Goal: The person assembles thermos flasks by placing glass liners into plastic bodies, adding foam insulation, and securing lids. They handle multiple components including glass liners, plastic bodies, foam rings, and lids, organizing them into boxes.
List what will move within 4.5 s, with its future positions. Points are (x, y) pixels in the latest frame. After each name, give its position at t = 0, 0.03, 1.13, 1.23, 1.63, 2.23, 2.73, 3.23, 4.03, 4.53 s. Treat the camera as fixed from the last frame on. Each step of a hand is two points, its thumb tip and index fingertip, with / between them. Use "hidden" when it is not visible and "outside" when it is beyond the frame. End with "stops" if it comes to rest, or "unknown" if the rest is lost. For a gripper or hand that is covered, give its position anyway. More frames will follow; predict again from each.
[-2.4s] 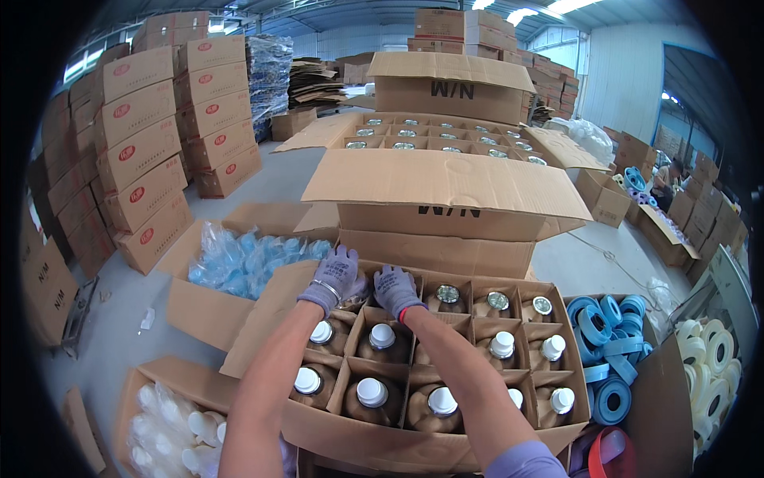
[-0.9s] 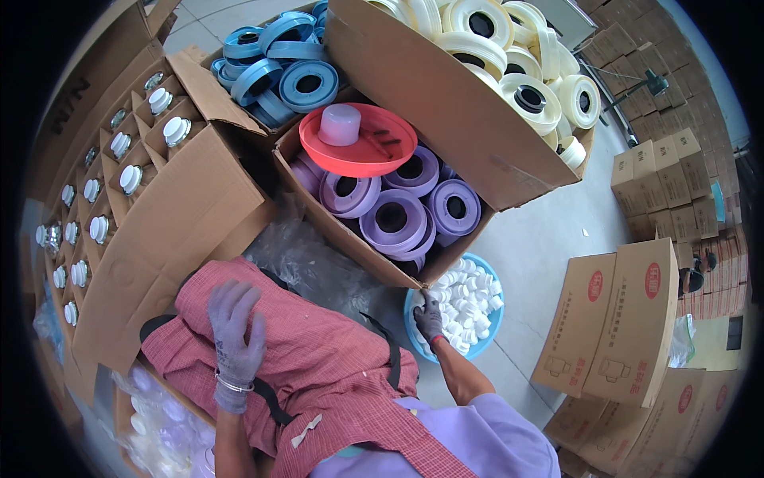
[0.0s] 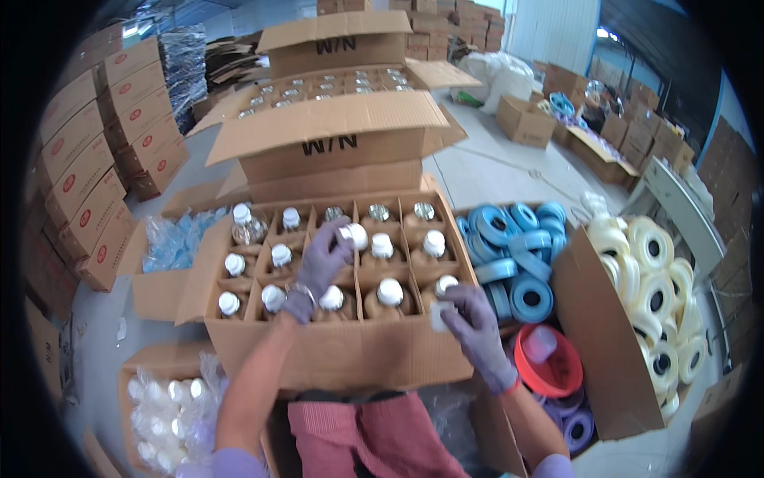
white liner cap: (353, 237) (327, 224) hidden hidden (322, 216) stops
white liner cap: (442, 315) (421, 287) (367, 211) stops
white liner cap: hidden hidden hidden hidden hidden outside hidden hidden (413, 208) (413, 208)
left hand: (352, 258)/(349, 240) (329, 238)/(325, 222) (338, 225)/(326, 208) (325, 231)/(316, 215) (286, 383)/(292, 368) (265, 381)/(265, 365) (202, 310)/(218, 313) (225, 312)/(229, 321) (157, 464)/(166, 464) (372, 452)/(379, 449)
right hand: (432, 332)/(429, 313) (419, 296)/(419, 282) (398, 238)/(399, 210) (466, 294)/(461, 272) outside outside/(513, 470) (416, 205)/(428, 195) (437, 201)/(443, 189) (401, 299)/(395, 282) (437, 297)/(439, 271)

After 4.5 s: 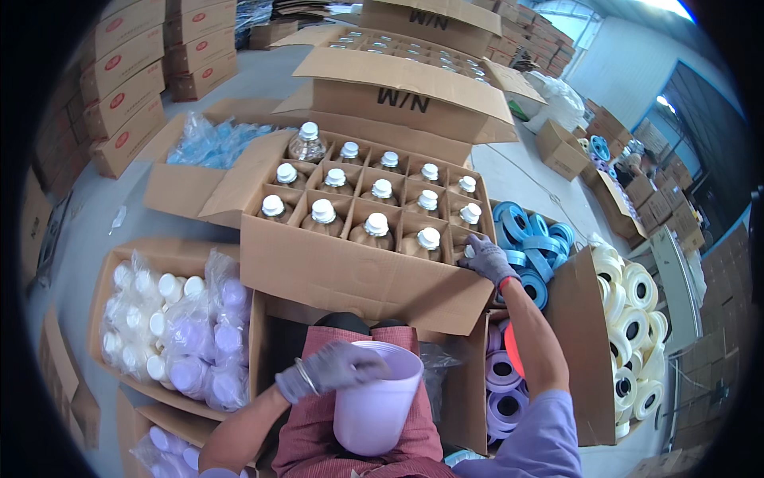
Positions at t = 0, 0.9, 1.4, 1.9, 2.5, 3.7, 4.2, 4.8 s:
purple thermos body: (375, 400) (392, 397) (338, 417) (330, 391) (350, 359) (403, 400) (379, 405) (379, 405)
silver glass liner: (468, 256) (414, 246) (269, 385) (359, 385) (384, 335) (384, 375) stops
purple thermos base ring: (506, 409) (506, 409) (506, 409) (506, 409) (506, 409) (516, 401) (438, 298) (381, 336)
left hand: (384, 372)/(385, 373) (339, 198)/(366, 200) (273, 393)/(269, 371) (311, 393)/(312, 368) (336, 386)/(338, 366) (415, 350)/(410, 323) (419, 314)/(424, 288) (364, 377)/(380, 330)
right hand: (461, 263)/(469, 242) (440, 331)/(462, 301) (383, 462)/(390, 427) (366, 425)/(358, 354) (381, 370)/(408, 305) (505, 408)/(521, 383) (429, 311)/(433, 282) (425, 323)/(412, 327)

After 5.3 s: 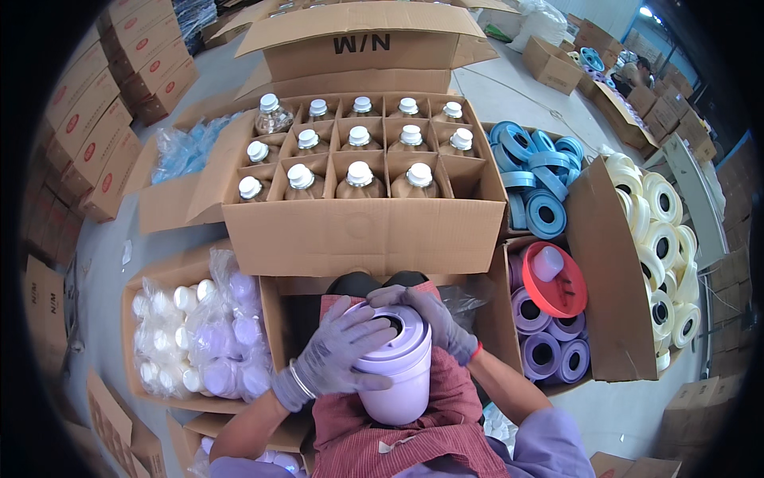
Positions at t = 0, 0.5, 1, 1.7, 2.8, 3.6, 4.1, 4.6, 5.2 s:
purple thermos body: (395, 380) (404, 395) (400, 390) (420, 399) (448, 375) (436, 389) (395, 369) (368, 415) (196, 407)
purple thermos base ring: (389, 331) (409, 352) (392, 342) (466, 382) (511, 364) (491, 363) (451, 323) (382, 375) (123, 381)
left hand: (388, 387)/(390, 333) (384, 345)/(398, 336) (389, 361)/(377, 338) (407, 400)/(405, 370) (431, 379)/(437, 366) (385, 364)/(392, 357) (369, 341)/(378, 321) (346, 417)/(341, 396) (176, 439)/(189, 453)
right hand: (402, 300)/(376, 303) (444, 314)/(410, 321) (413, 292)/(419, 329) (467, 388)/(471, 363) (502, 315)/(477, 323) (487, 349)/(464, 323) (461, 368)/(444, 308) (369, 378)/(353, 369) (347, 457)/(332, 434)

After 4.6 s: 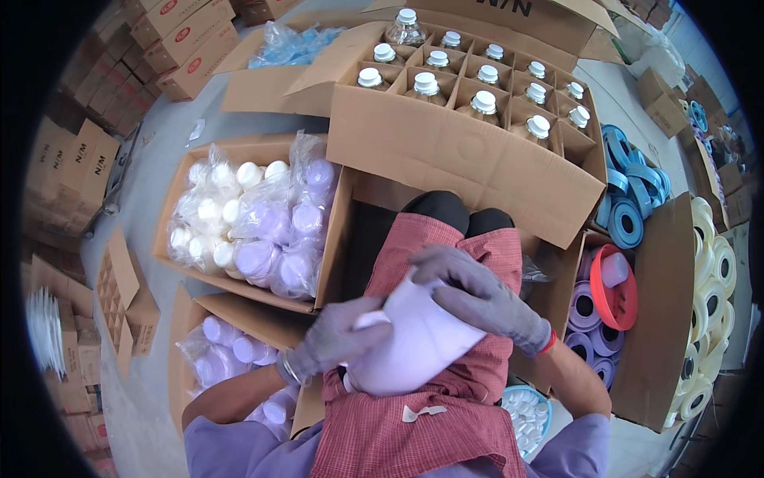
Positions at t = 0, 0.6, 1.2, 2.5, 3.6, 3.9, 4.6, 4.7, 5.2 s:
purple thermos body: (415, 335) (224, 267) (233, 251) (447, 278) (447, 278) (447, 278) (440, 279) (442, 258) (427, 201)
purple thermos base ring: (454, 293) (153, 212) (160, 179) (462, 220) (462, 220) (462, 220) (465, 223) (447, 191) (383, 142)
purple cup lid: (615, 269) (615, 269) (615, 269) (615, 269) (615, 269) (615, 269) (605, 266) (608, 272) (513, 257)
left hand: (388, 332)/(388, 309) (182, 299)/(189, 317) (186, 285)/(199, 288) (338, 379)/(344, 368) (357, 376)/(367, 370) (347, 382)/(359, 372) (409, 288)/(412, 274) (378, 250)/(386, 260) (367, 227)/(393, 229)
right hand: (442, 288)/(427, 274) (354, 384)/(350, 354) (400, 328)/(384, 306) (379, 396)/(385, 381) (366, 369)/(363, 368) (353, 376)/(345, 368) (610, 265)/(626, 257) (602, 264)/(621, 252) (501, 263)/(521, 234)

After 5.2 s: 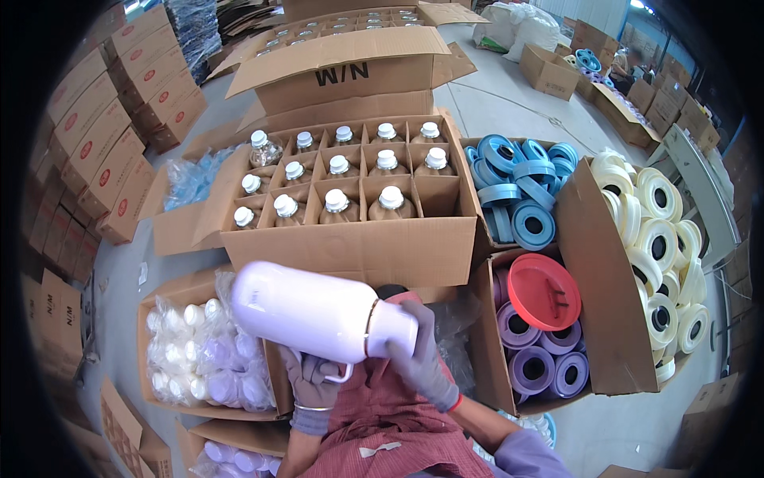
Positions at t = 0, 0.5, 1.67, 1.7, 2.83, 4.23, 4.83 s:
purple thermos body: (308, 313) (370, 374) (370, 373) (370, 373) (370, 373) (349, 386) outside
purple thermos base ring: (243, 296) (367, 429) hidden hidden hidden hidden hidden
purple cup lid: (394, 331) (360, 315) (363, 318) (363, 318) (363, 318) (319, 330) outside
clear plastic bag: hidden hidden (158, 336) (154, 335) (287, 271) (338, 383) outside
left hand: (279, 344)/(295, 342) (327, 351)/(326, 324) (148, 345)/(151, 339) (144, 339)/(147, 333) (263, 290)/(265, 276) (309, 398)/(299, 375) outside
right hand: (385, 340)/(396, 309) (364, 282)/(346, 280) (339, 262)/(344, 255) (320, 267)/(320, 254) (381, 247)/(378, 231) (407, 422)/(396, 406) (330, 379)/(316, 375)

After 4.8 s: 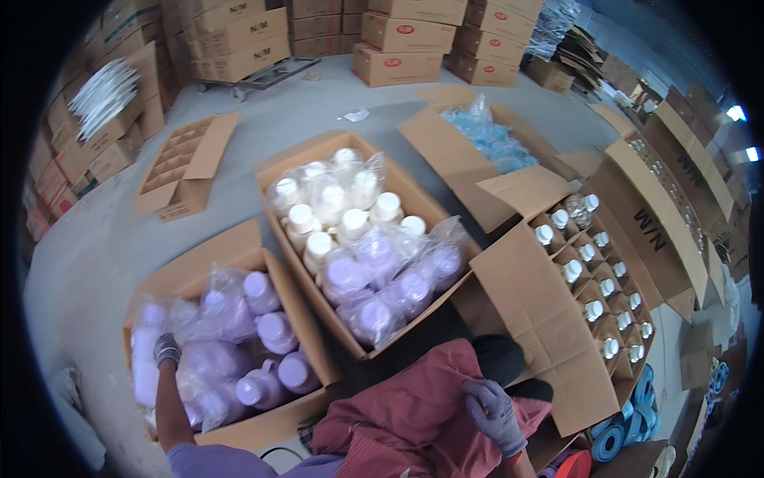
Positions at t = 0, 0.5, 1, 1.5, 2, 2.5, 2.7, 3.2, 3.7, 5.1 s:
cardboard box of blue thermos bodies: (483, 143) (483, 143) (509, 157) (480, 178) (455, 187) (464, 175) stops
bunch of clear plastic bags: hidden hidden hidden hidden (459, 248) (476, 248) (448, 222) (470, 228) (477, 281) hidden
blue thermos body: hidden hidden (529, 189) (480, 221) (463, 246) (466, 245) (466, 245) (466, 245) hidden (468, 230)
left hand: (177, 334)/(175, 319) (479, 201)/(476, 198) (533, 219)/(529, 218) (477, 264)/(472, 259) (461, 285)/(457, 278) (480, 241)/(485, 231) (448, 227)/(449, 209) (458, 224)/(458, 222) (501, 314)/(503, 320) (454, 234)/(458, 203)
right hand: (469, 400)/(467, 388) (508, 239)/(515, 233) (505, 246)/(510, 245) (505, 238)/(512, 242) (506, 236)/(515, 240) (507, 236)/(515, 240) (505, 238)/(512, 242) (504, 235)/(511, 237) (500, 333)/(507, 297) (531, 400)/(536, 387)

